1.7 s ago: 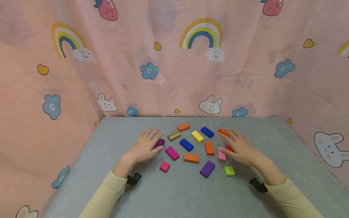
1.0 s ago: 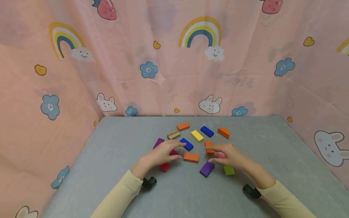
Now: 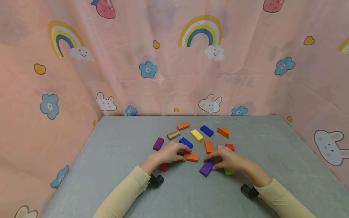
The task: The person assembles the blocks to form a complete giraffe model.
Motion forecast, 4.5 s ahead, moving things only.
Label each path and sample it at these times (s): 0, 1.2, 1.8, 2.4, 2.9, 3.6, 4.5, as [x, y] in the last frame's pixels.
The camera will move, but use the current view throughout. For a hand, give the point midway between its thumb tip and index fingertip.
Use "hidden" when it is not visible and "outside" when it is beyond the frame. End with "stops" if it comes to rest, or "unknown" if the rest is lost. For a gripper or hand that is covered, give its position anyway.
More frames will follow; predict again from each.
orange rectangular block: [191, 157] [188, 165] stops
violet rectangular block: [207, 168] [207, 168] [207, 168] [207, 168] [207, 168] [207, 168] [192, 158]
left hand: [194, 155] [190, 163] [189, 166] [188, 164] [186, 173] stops
right hand: [212, 164] [213, 164] [213, 164] [213, 164] [213, 164] [213, 164] [199, 158]

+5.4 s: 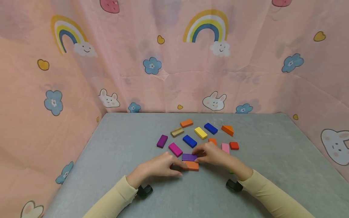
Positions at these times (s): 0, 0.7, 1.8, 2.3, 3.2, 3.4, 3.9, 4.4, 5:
light pink rectangular block: [225, 148] [225, 148] [225, 148] [225, 148] [228, 151] [228, 152] [227, 154] [227, 157] [227, 157]
left hand: [190, 172] [190, 171] [195, 162] stops
right hand: [198, 157] [198, 156] [215, 147] [231, 148] [231, 150] [231, 148] [230, 150] [231, 153] [232, 154]

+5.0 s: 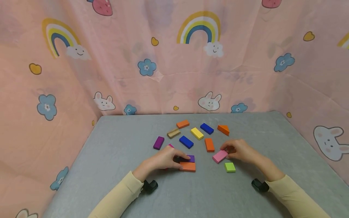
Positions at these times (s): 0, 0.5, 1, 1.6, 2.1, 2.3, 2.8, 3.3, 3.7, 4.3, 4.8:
light pink rectangular block: [220, 156] [220, 157] [219, 156] [210, 159] [206, 164] [204, 166] stops
right hand: [228, 153] [226, 155] [226, 155] [219, 159] [215, 164] [213, 165] [212, 167] [212, 167] [212, 167] [220, 147] [216, 151]

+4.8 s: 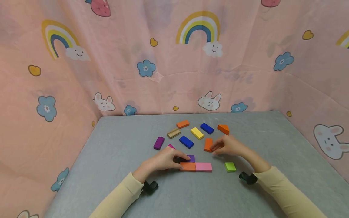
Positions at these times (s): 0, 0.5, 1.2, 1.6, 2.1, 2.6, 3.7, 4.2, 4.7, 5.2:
orange rectangular block: [208, 145] [206, 144] [207, 144] [207, 145] [208, 145] [207, 149] [203, 158] stops
right hand: [216, 150] [216, 144] [213, 140] [213, 142] [215, 142] [216, 148] [211, 157] stops

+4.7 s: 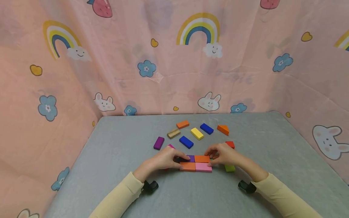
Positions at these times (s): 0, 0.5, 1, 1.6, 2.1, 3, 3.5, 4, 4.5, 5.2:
blue rectangular block: [186, 142] [186, 142] [186, 142] [186, 142] [185, 143] [184, 143] [189, 142] [203, 153] [210, 169] [212, 179]
right hand: [211, 159] [210, 159] [210, 159] [198, 140] [194, 141] [189, 141] [194, 141] [207, 153] [215, 168] [217, 179]

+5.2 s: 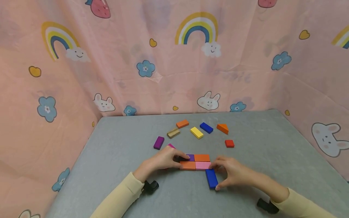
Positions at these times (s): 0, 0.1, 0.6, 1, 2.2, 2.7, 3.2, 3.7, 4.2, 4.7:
right hand: [216, 177] [216, 178] [218, 178] [219, 178] [218, 177] [218, 177] [218, 177] [218, 177] [217, 171] [208, 165]

